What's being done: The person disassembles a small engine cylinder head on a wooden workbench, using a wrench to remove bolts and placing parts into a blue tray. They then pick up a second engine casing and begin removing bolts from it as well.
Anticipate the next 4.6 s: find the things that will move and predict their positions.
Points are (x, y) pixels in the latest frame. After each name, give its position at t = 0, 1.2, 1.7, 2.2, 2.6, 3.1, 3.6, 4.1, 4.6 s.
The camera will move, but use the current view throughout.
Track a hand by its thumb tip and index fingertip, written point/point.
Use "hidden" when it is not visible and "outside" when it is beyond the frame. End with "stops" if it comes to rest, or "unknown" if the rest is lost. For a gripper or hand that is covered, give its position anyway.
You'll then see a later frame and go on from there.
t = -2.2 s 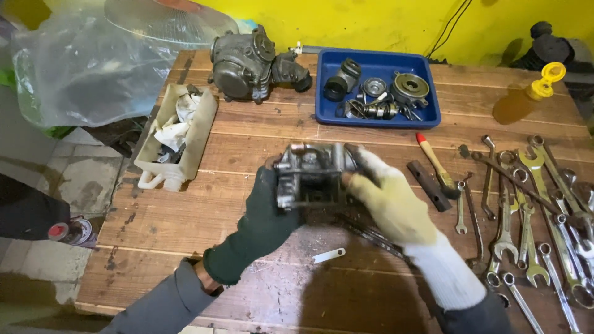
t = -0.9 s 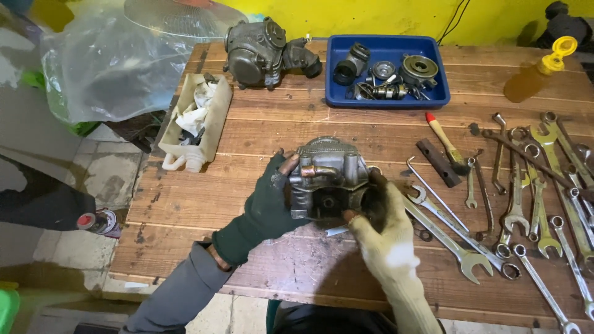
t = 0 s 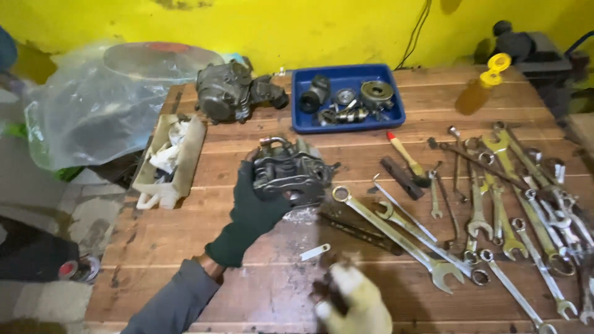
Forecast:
grey cylinder head with bent pipe: (290, 174) (243, 149) (263, 136) (348, 87) (348, 87) (349, 88) (342, 91) stops
engine casing with black intake stub: (232, 93) (232, 93) (232, 93) (232, 93) (232, 93) (232, 93) (232, 93) (241, 87) (246, 103)
left hand: (293, 189)/(262, 148) (223, 146)/(257, 131) (250, 133)/(240, 117) (350, 88)/(327, 60) (353, 84)/(333, 59) (352, 78)/(324, 58) (314, 78)/(298, 64) (262, 111)/(237, 58) (270, 121)/(242, 81)
right hand: (321, 299)/(334, 262) (321, 294)/(327, 273) (318, 289)/(320, 267) (322, 281)/(324, 260) (320, 280)/(321, 262) (318, 296)/(317, 271) (318, 289)/(315, 271) (322, 288)/(319, 270) (324, 300)/(326, 273)

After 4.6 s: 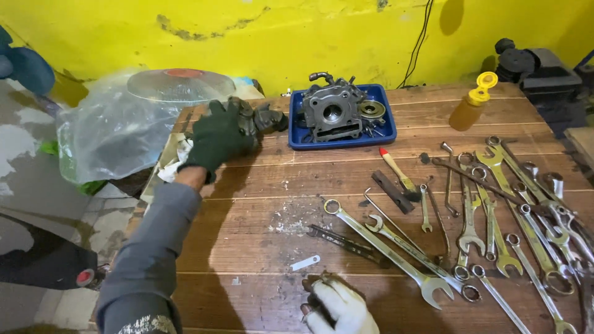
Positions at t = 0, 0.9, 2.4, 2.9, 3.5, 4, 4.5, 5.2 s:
engine casing with black intake stub: (243, 121) (240, 160) (240, 160) (246, 157) (251, 192) (255, 207) (255, 211) (255, 213)
cut-open plastic jug holding rags: (172, 162) (172, 162) (181, 123) (174, 135) stops
large combination wrench: (386, 250) (386, 250) (386, 250) (386, 250) (386, 250) (369, 236) (377, 249) (377, 242)
left hand: (261, 136)/(237, 100) (199, 194)/(172, 148) (198, 127)/(165, 116) (249, 170)/(242, 122) (239, 220)/(250, 166) (258, 223)/(250, 187) (249, 241)/(233, 182) (246, 244)/(238, 185)

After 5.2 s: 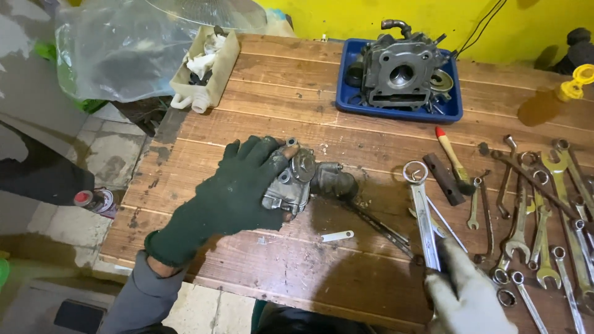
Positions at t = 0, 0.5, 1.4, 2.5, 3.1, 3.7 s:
engine casing with black intake stub: (292, 178) (295, 178) (286, 177) (296, 185) (291, 180) (277, 161)
large combination wrench: (428, 237) (434, 244) (433, 253) stops
left hand: (293, 217)/(296, 148) (302, 215)/(296, 146) (284, 201)/(270, 154) (324, 209)/(318, 164) (316, 191)/(313, 161) (302, 173)/(292, 136)
right hand: (429, 278)/(442, 240) (433, 273)/(445, 242) (329, 213)/(338, 202) (297, 272)/(325, 215) (450, 246)/(454, 223) (388, 272)/(383, 248)

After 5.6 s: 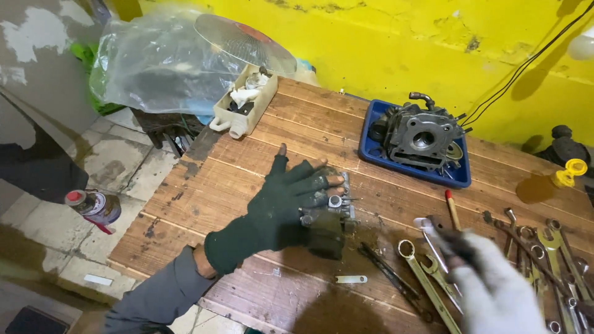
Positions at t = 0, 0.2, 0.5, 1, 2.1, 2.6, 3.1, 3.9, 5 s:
small combination wrench: (438, 243) (374, 225) (358, 212) (351, 210) (352, 201) (348, 216) (340, 224) (351, 214) (344, 201)
left hand: (328, 207)/(335, 180) (333, 218)/(339, 189) (328, 209)/(338, 188) (332, 221)/(337, 196) (336, 230)/(337, 194) (334, 229)/(340, 199) (335, 231)/(340, 205) (337, 234)/(343, 204) (337, 235)/(338, 198)
right hand: (455, 265)/(452, 232) (396, 250)/(388, 215) (376, 231)/(372, 203) (368, 228)/(364, 202) (375, 227)/(368, 202) (352, 235)/(355, 211) (344, 245)/(341, 221) (407, 237)/(372, 223) (346, 212)/(366, 206)

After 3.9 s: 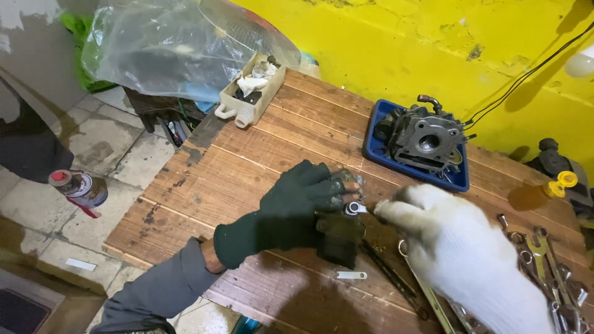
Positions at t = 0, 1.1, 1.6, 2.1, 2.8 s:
engine casing with black intake stub: (339, 218) (332, 205) (334, 210) (336, 213) (339, 214)
small combination wrench: (370, 211) (362, 198) (361, 200) (363, 209) (365, 210)
left hand: (351, 229)/(359, 200) (350, 230)/(354, 193) (349, 236)/(355, 186) (350, 225)/(357, 193) (354, 218)/(360, 189)
right hand: (422, 235)/(385, 220) (359, 208)/(379, 203) (359, 204)/(375, 215) (364, 214)/(365, 214) (365, 209)/(392, 226)

